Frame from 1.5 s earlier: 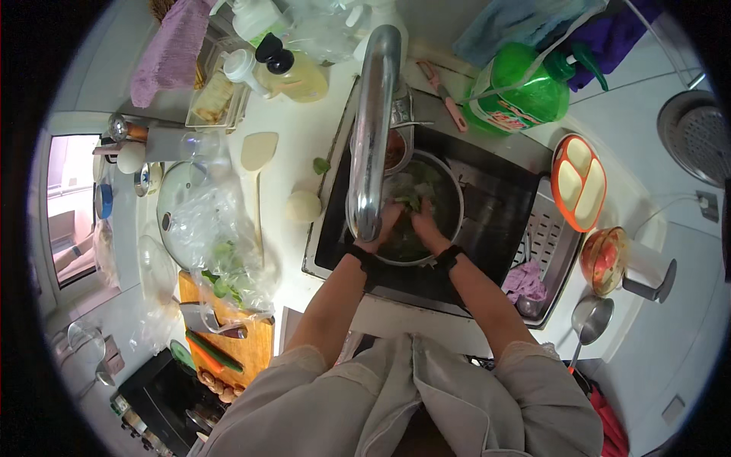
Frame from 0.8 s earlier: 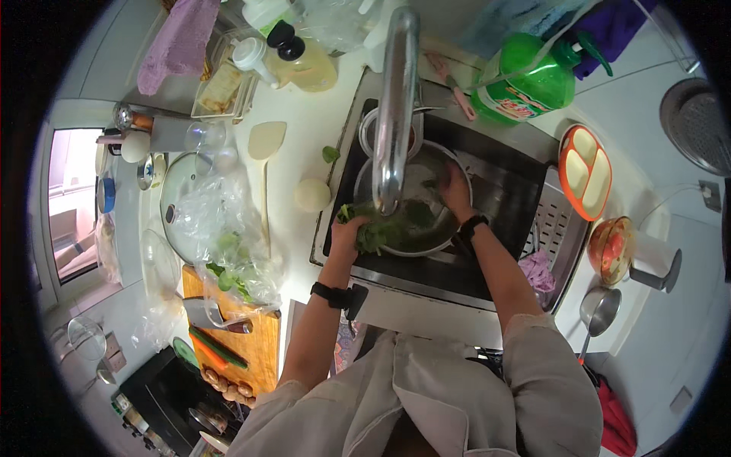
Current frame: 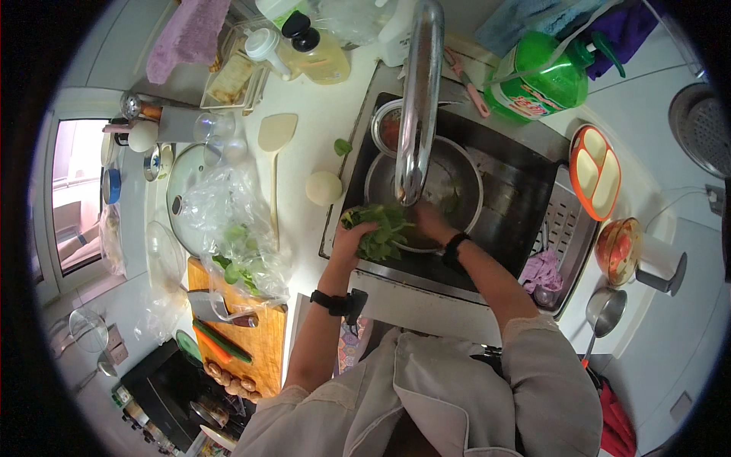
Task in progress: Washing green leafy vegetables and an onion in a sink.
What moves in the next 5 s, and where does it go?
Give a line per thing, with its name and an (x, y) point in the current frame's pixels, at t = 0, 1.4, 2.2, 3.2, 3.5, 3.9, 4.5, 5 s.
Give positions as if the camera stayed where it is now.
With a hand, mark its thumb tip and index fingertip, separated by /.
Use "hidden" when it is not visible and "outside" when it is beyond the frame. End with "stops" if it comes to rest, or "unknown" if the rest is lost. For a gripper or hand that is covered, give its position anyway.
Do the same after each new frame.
bunch of leafy greens: (379, 227) (371, 238) (394, 251) (453, 215) (523, 220) (450, 215) (252, 300) (218, 316)
left hand: (375, 224)/(371, 213) (362, 239)/(358, 226) (385, 250)/(383, 229) (464, 216)/(446, 197) (517, 237)/(499, 198) (451, 228)/(431, 203) (260, 300)/(233, 263) (210, 310)/(217, 290)
right hand: (412, 222)/(410, 204) (437, 170)/(454, 162) (450, 205)/(461, 207) (465, 208)/(447, 213) (530, 227)/(502, 201) (458, 216)/(440, 210) (244, 297)/(233, 245) (209, 318)/(207, 278)

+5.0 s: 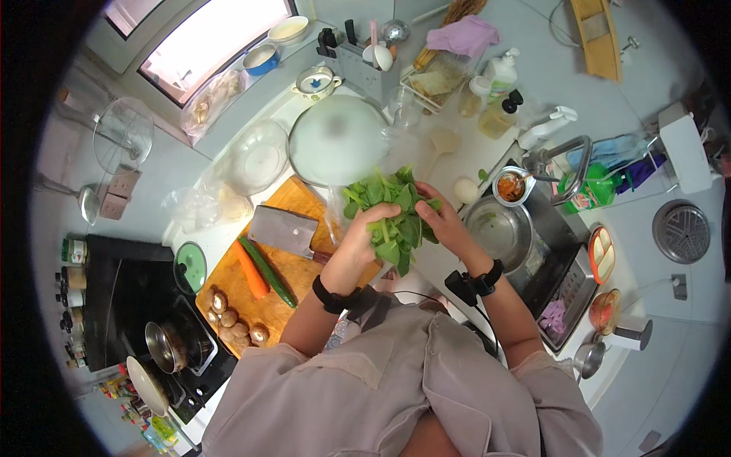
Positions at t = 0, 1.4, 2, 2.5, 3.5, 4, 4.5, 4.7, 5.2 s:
bunch of leafy greens: (395, 217) (486, 256) (462, 213) (440, 205) (480, 233) (487, 244) (476, 235) (480, 237) (499, 240)
large steel basin: (498, 233) (498, 233) (498, 233) (498, 233) (498, 233) (498, 233) (491, 237) (524, 247) (555, 249)
left hand: (395, 208)/(403, 199) (496, 259)/(494, 250) (461, 206)/(464, 200) (431, 196)/(442, 182) (484, 226)/(486, 225) (490, 238)/(490, 233) (477, 229)/(480, 222) (482, 229)/(484, 225) (503, 234)/(503, 223)
right hand: (418, 206)/(411, 183) (494, 282)/(505, 253) (500, 245)/(497, 234) (461, 227)/(459, 226) (499, 243)/(501, 227) (509, 247)/(508, 231) (520, 256)/(521, 258) (542, 261)/(544, 262) (571, 281)/(576, 277)

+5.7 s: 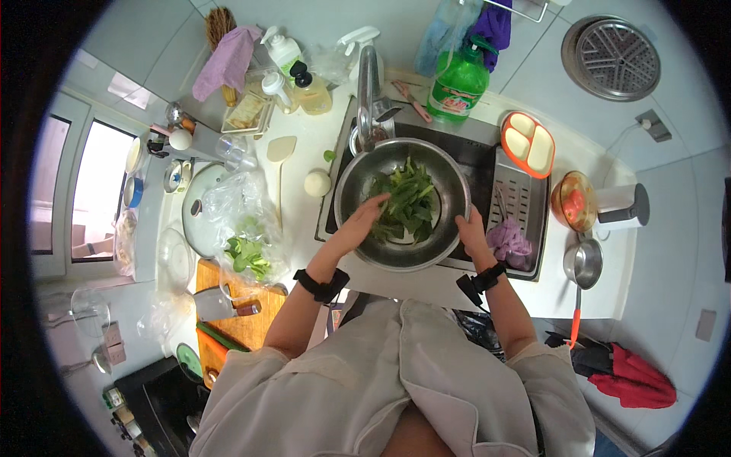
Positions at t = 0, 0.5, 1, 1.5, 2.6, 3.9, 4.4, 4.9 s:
bunch of leafy greens: (403, 202) (385, 211) (367, 216) (364, 214) (352, 201) (377, 207) (389, 200) (386, 205)
large steel basin: (402, 205) (378, 207) (371, 202) (369, 203) (361, 194) (388, 183) (393, 182) (391, 189)
left hand: (389, 219)/(386, 193) (375, 220)/(371, 195) (321, 206)/(332, 181) (308, 236)/(291, 216) (332, 242)/(328, 229) (346, 225)/(341, 213) stops
right hand: (457, 216)/(458, 207) (441, 212)/(440, 204) (443, 212)/(440, 193) (439, 208)/(438, 187) (401, 125)/(395, 120) (390, 215)/(365, 192) (388, 238)/(369, 224) (389, 213)/(378, 177)

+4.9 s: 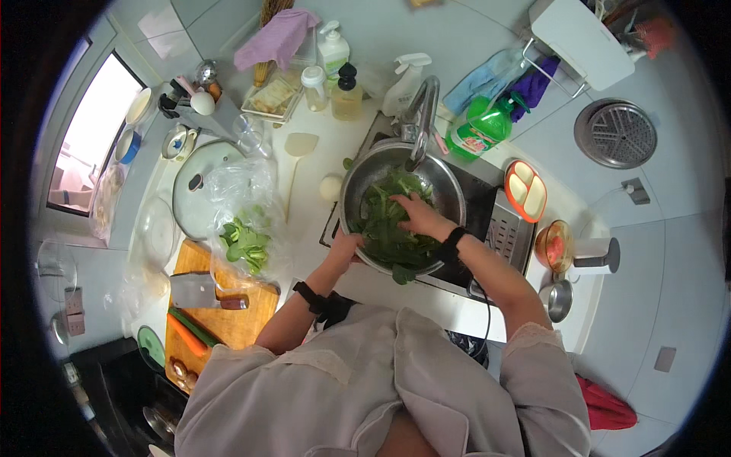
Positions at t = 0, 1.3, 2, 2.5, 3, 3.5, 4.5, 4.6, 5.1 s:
bunch of leafy greens: (396, 223) (396, 228) (397, 223) (393, 223) (397, 223) (389, 230) (380, 240) (378, 238) (374, 250)
large steel basin: (402, 209) (404, 217) (402, 217) (399, 223) (395, 223) (399, 218) (390, 239) (387, 240) (380, 247)
left hand: (362, 238)/(358, 221) (358, 247)/(351, 229) (356, 249)/(354, 234) (354, 251)/(349, 236) (348, 254)/(343, 234) (350, 252)/(346, 234) (347, 272)/(345, 256) (346, 273)/(343, 258) (339, 281)/(334, 268)
right hand: (399, 231)/(394, 195) (397, 256)/(375, 231) (397, 256)/(378, 244) (393, 273)/(382, 266) (386, 238)/(370, 214) (402, 228)/(386, 200) (398, 251)/(378, 237) (408, 235)/(400, 221) (417, 147)/(410, 138)

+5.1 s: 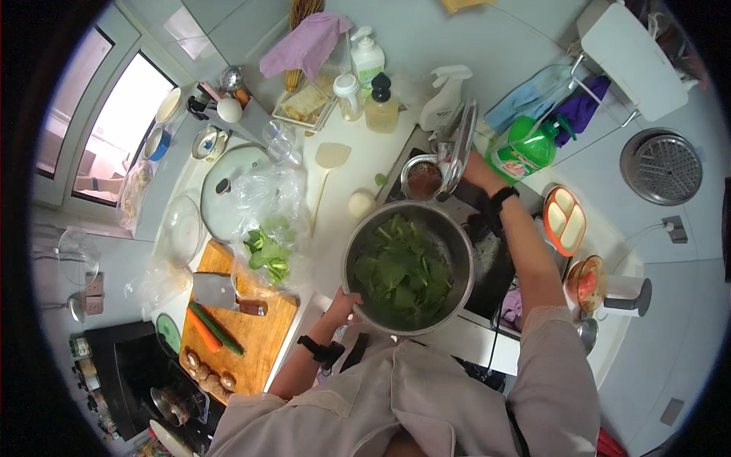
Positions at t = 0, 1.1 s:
right hand: (456, 165)/(450, 155) (388, 302)/(389, 258)

